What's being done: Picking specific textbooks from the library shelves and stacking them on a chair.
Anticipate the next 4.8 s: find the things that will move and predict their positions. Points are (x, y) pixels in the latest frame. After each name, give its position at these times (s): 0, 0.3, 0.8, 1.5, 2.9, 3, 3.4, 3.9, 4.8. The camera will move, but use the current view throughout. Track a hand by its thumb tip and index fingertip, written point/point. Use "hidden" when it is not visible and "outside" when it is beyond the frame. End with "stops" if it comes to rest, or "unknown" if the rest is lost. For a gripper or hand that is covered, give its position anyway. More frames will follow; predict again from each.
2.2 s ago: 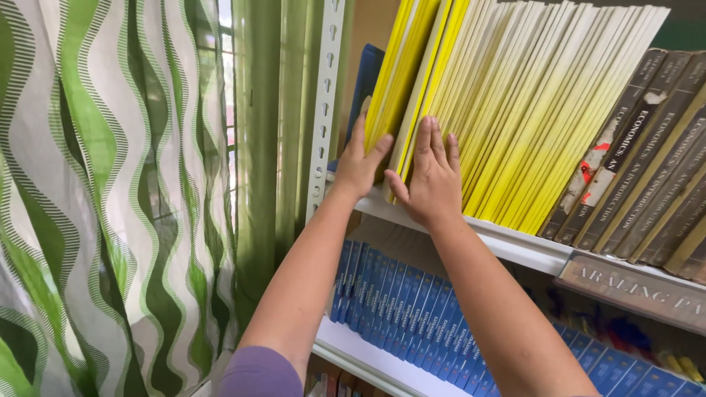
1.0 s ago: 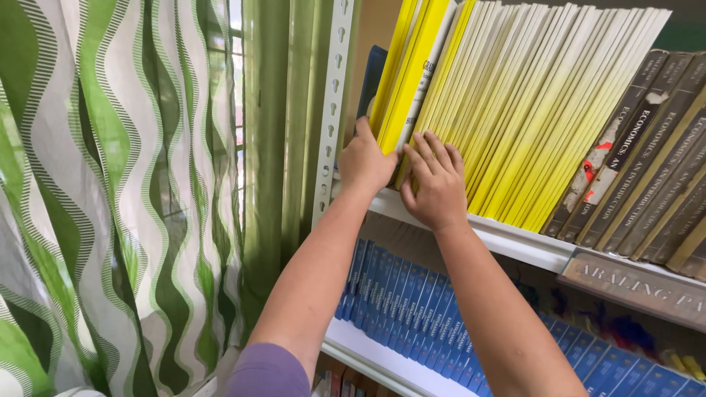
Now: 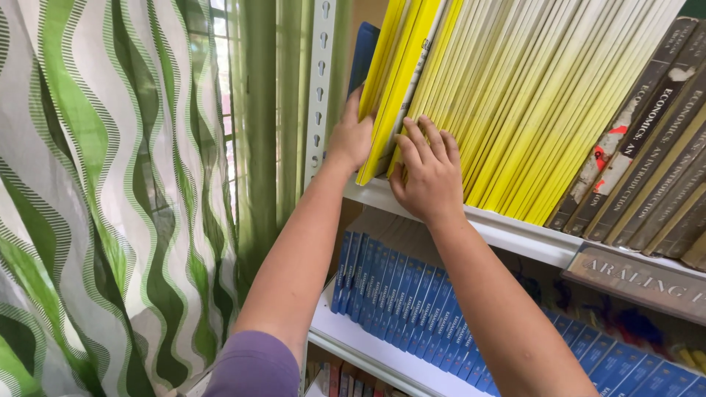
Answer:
bunch of yellow and white Grade 8 Cookery textbooks: (399, 75) (402, 83) (398, 78) (384, 70) (377, 90) (377, 91) (382, 78) (368, 63) (366, 154)
left hand: (373, 101)/(360, 83) (378, 109)/(373, 122) (377, 110)/(370, 121) (379, 139)/(360, 121) (371, 152)/(347, 123) (379, 149)/(348, 111) (376, 146)/(361, 122) (367, 161)/(348, 133) (315, 248)/(289, 216)
right hand: (400, 164)/(401, 137) (404, 165)/(403, 138) (384, 182)/(366, 144) (379, 155)/(386, 156) (376, 171)/(385, 141) (376, 171)/(387, 138) (373, 170)/(394, 111) (369, 167)/(395, 107) (365, 170)/(376, 123)

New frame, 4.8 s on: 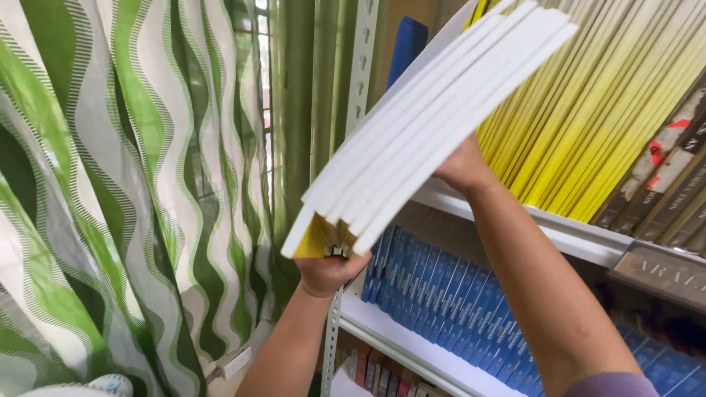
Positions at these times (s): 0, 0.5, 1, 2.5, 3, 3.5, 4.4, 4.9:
bunch of yellow and white Grade 8 Cookery textbooks: (414, 143) (391, 151) (340, 134) outside outside outside outside outside
left hand: (363, 237)/(339, 206) (351, 254)/(332, 232) (325, 248)/(311, 215) outside outside outside outside outside
right hand: (409, 159)/(419, 111) (427, 178)/(416, 127) (395, 158)/(429, 113) outside outside outside outside outside

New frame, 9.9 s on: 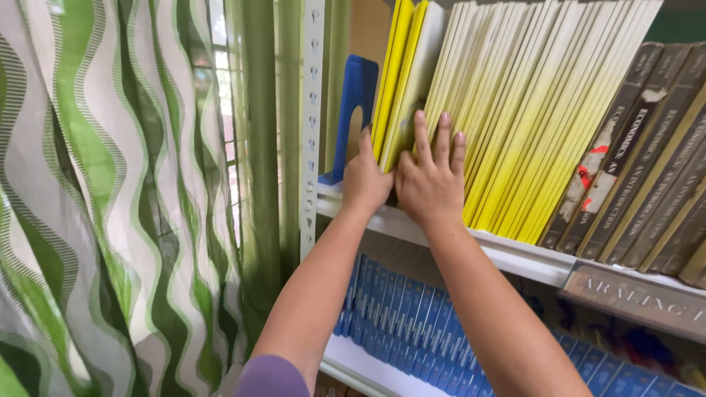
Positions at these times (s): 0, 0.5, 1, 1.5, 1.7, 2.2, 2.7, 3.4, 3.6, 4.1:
bunch of yellow Elements of Music textbooks: (404, 88) (402, 108) (406, 125) (403, 140) (405, 146) (382, 172) (365, 178) (315, 184) (304, 191) (253, 226)
left hand: (398, 161)/(366, 123) (392, 175)/(362, 117) (399, 180)/(369, 127) (402, 179)/(379, 146) (399, 177)/(374, 142) (377, 206)/(344, 160) (357, 232)/(325, 198) (315, 257)/(282, 224) (303, 272)/(270, 235) (252, 332)/(225, 289)
right hand: (401, 164)/(412, 161) (405, 170)/(412, 155) (406, 180)/(413, 164) (404, 189)/(419, 157) (403, 189)/(421, 157) (399, 209)/(420, 172) (386, 183)/(439, 150) (372, 197)/(390, 156) (366, 215)/(385, 160) (314, 256)/(343, 217)

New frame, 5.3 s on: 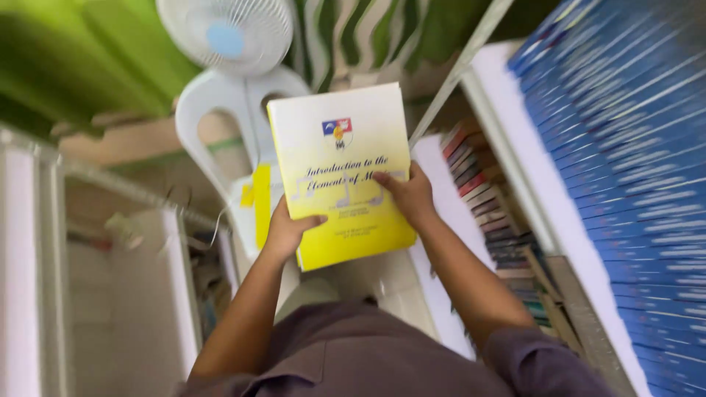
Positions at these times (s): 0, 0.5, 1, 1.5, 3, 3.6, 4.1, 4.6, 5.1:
bunch of yellow Elements of Music textbooks: (344, 174) (307, 221) (298, 201) (302, 202) (292, 181) (290, 176) (246, 203) stops
left hand: (323, 217)/(314, 190) (294, 252)/(291, 236) (288, 227)/(279, 216) (287, 224)/(278, 215) (287, 216)/(282, 217) (296, 197)/(270, 187) (376, 136)/(362, 106) outside outside
right hand: (376, 175)/(387, 168) (335, 217)/(346, 216) (324, 206)/(333, 205) (325, 208)/(332, 206) (320, 208)/(333, 203) (325, 184)/(347, 170) (393, 126)/(425, 95) outside outside

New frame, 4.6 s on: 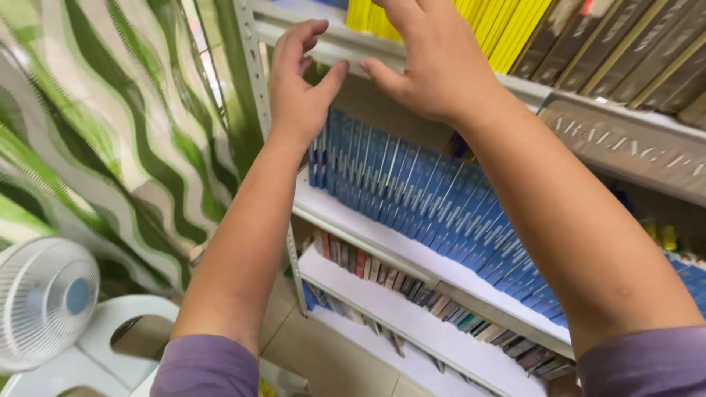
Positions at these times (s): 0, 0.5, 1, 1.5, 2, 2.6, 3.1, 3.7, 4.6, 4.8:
bunch of yellow Elements of Music textbooks: (362, 15) (362, 15) outside outside outside outside (250, 51) (210, 248) (197, 391) (197, 390)
left hand: (343, 70)/(322, 27) outside outside outside outside (290, 29)/outside (246, 125)/(241, 90) (188, 349)/(140, 304) outside outside
right hand: (373, 66)/(380, 2) outside outside outside outside (367, 3)/outside outside/(337, 3) (253, 244)/(261, 207) (217, 379)/(217, 366) (216, 376)/(213, 364)

